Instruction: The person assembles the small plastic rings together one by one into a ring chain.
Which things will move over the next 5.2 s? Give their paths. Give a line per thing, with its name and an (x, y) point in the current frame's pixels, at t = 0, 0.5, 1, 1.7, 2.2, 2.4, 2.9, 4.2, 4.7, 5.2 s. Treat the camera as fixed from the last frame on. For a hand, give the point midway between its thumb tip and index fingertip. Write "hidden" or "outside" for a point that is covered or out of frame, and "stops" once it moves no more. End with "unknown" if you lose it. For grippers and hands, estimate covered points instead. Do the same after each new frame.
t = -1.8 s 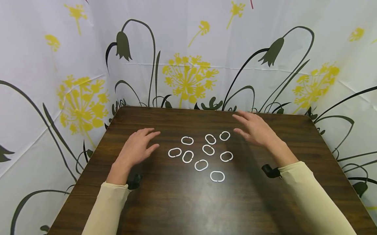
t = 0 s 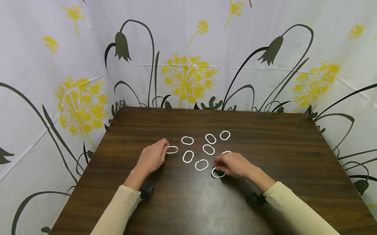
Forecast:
white plastic ring: (171, 149) (178, 149) (189, 149) (197, 148) (195, 147) (193, 145) (190, 141) (190, 142) (190, 142) (193, 143)
white plastic ring: (219, 172) (213, 161) (204, 145) (197, 144) (196, 145) (196, 145) (191, 145) (186, 149) (187, 149) (190, 151)
white plastic ring: (201, 165) (201, 165) (201, 165) (201, 165) (201, 165) (201, 165) (201, 165) (203, 168) (195, 153) (196, 141)
left hand: (162, 147) (167, 147) (178, 148) (184, 147) (181, 145) (180, 145) (178, 142) (177, 142) (178, 142) (181, 143)
right hand: (209, 167) (205, 159) (198, 142) (191, 140) (191, 142) (191, 141) (192, 147) (196, 167) (189, 150) (191, 137)

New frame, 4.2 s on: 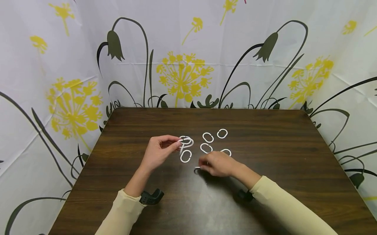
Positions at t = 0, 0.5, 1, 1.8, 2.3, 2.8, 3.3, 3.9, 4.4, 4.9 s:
white plastic ring: (183, 149) (183, 149) (187, 151) (185, 152) (195, 150) (192, 151) (188, 153) stops
white plastic ring: (200, 168) (192, 153) (193, 141) (195, 137) (191, 136) (189, 139) stops
white plastic ring: (186, 156) (186, 156) (186, 156) (186, 156) (186, 156) (186, 156) (186, 156) (186, 156) (193, 163) (193, 157)
right hand: (194, 167) (186, 150) (187, 137) (190, 135) (188, 137) (186, 140) (187, 152) (181, 159) (186, 158) (186, 153)

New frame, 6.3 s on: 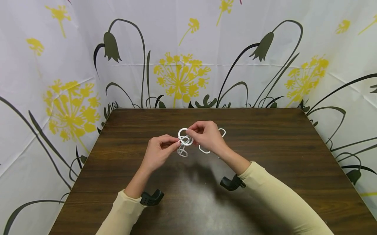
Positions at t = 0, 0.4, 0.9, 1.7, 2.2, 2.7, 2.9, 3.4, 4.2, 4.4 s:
white plastic ring: (186, 136) (186, 137) (188, 132) (182, 129) (181, 132) stops
white plastic ring: hidden hidden hidden (184, 140) (184, 140) (184, 140) (184, 140) (187, 144) (189, 150) (190, 142)
left hand: (174, 142) (173, 142) (171, 142) (171, 133) (170, 134) stops
right hand: (180, 132) (181, 132) (184, 128) (180, 131) (180, 133) (182, 147) (180, 149) (181, 151) (183, 150) (185, 142)

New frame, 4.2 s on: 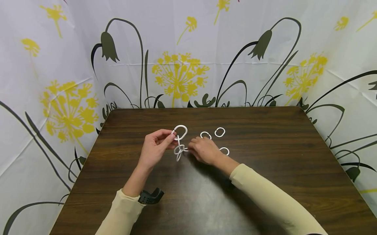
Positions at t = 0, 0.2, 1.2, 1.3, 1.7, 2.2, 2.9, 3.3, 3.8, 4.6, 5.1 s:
white plastic ring: (188, 149) (190, 142) (186, 116) (185, 118) (180, 127) (182, 131) (186, 129) (185, 121) (182, 123) (177, 127) (177, 128)
right hand: (183, 149) (184, 141) (181, 114) (179, 115) (175, 122) (178, 127) (181, 125) (182, 120) (179, 124) (180, 128) (196, 146)

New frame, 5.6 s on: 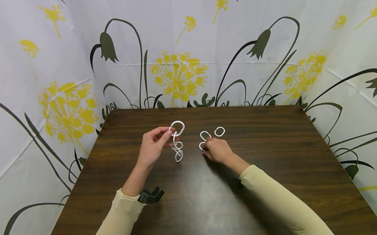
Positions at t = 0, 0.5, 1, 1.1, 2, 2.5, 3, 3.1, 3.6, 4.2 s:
white plastic ring: (205, 146) (204, 148) (202, 142) (202, 138) (188, 115) (183, 119) (182, 124) (182, 125) (183, 127) (186, 124)
right hand: (198, 151) (199, 152) (196, 143) (195, 139) (184, 112) (178, 114) (176, 120) (176, 120) (177, 121) (180, 119)

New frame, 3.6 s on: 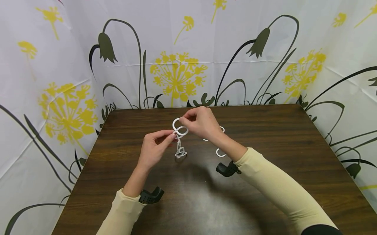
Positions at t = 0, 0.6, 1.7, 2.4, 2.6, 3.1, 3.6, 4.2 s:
white plastic ring: (180, 127) (184, 125) (181, 119) (180, 125) stops
white plastic ring: (205, 136) (205, 136) (205, 136) (205, 136) (205, 136) (205, 136) (208, 145) (204, 140)
left hand: (169, 134) (166, 134) (167, 125) (169, 127) stops
right hand: (175, 122) (178, 119) (178, 120) (183, 128) (190, 132) (197, 140) (201, 148) (199, 141)

